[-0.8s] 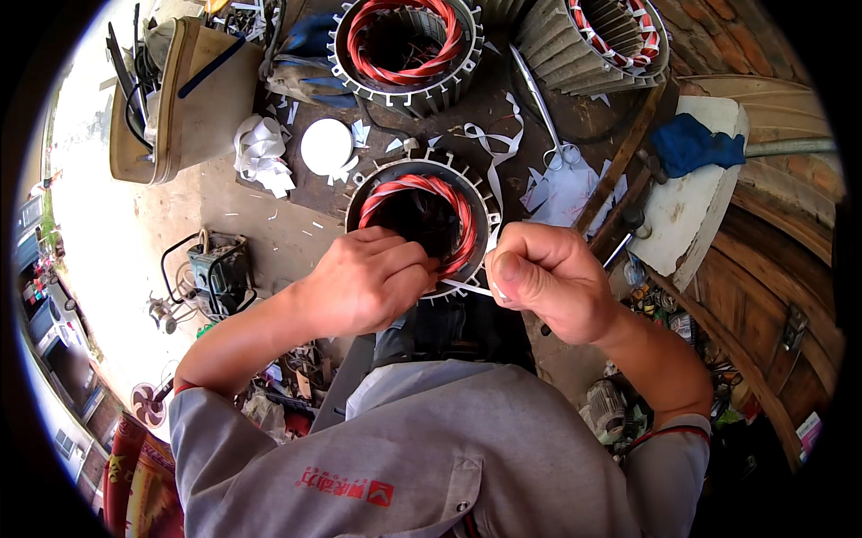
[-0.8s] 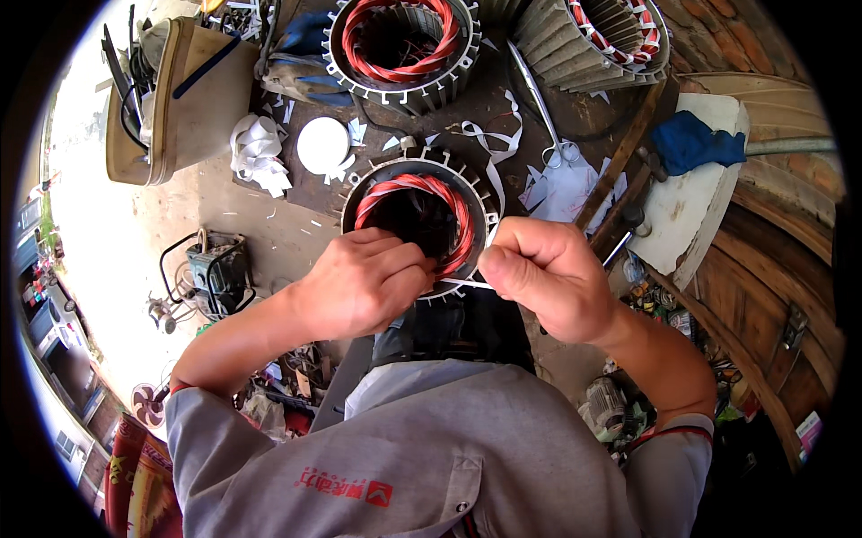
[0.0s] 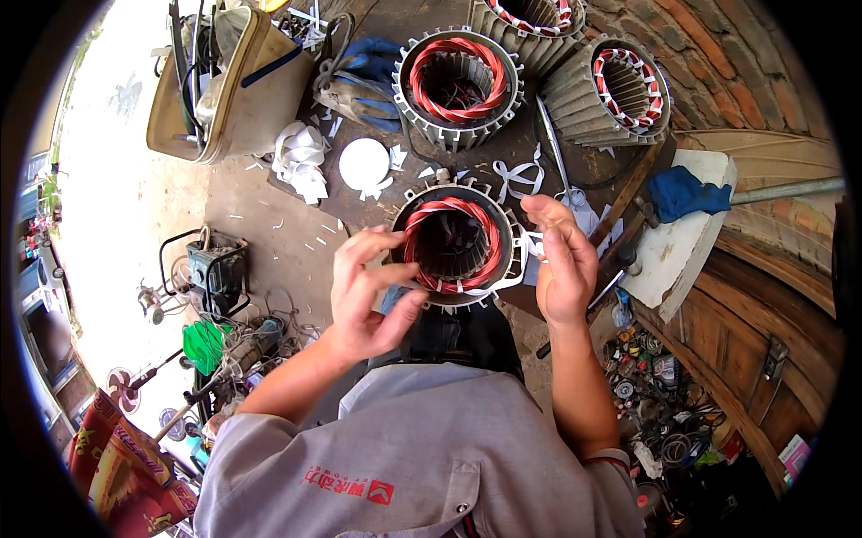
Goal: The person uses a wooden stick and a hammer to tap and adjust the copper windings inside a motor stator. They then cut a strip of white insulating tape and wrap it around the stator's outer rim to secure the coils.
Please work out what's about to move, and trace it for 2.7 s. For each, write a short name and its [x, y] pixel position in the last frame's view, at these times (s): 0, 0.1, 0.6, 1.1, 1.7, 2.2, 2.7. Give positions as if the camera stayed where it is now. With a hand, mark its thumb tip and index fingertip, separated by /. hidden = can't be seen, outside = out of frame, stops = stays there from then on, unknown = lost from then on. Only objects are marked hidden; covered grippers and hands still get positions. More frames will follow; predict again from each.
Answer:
motor stator with red windings: [451, 247] [451, 247] [434, 246] stops
long white tape strip: [520, 264] [511, 264] [473, 278] [480, 414] [390, 514] [347, 407] [368, 382]
left hand: [418, 291]/[403, 260] [402, 272]/[380, 225] [389, 214]/[398, 184] [364, 333]/[377, 323] [316, 444]/[340, 464] [309, 464]/[320, 477] [334, 432]/[352, 407]
right hand: [548, 229]/[534, 249] [525, 227]/[515, 249] [500, 272]/[485, 285] [491, 463]/[514, 456] outside/[441, 525] [412, 296]/[388, 294] [351, 456]/[349, 447]

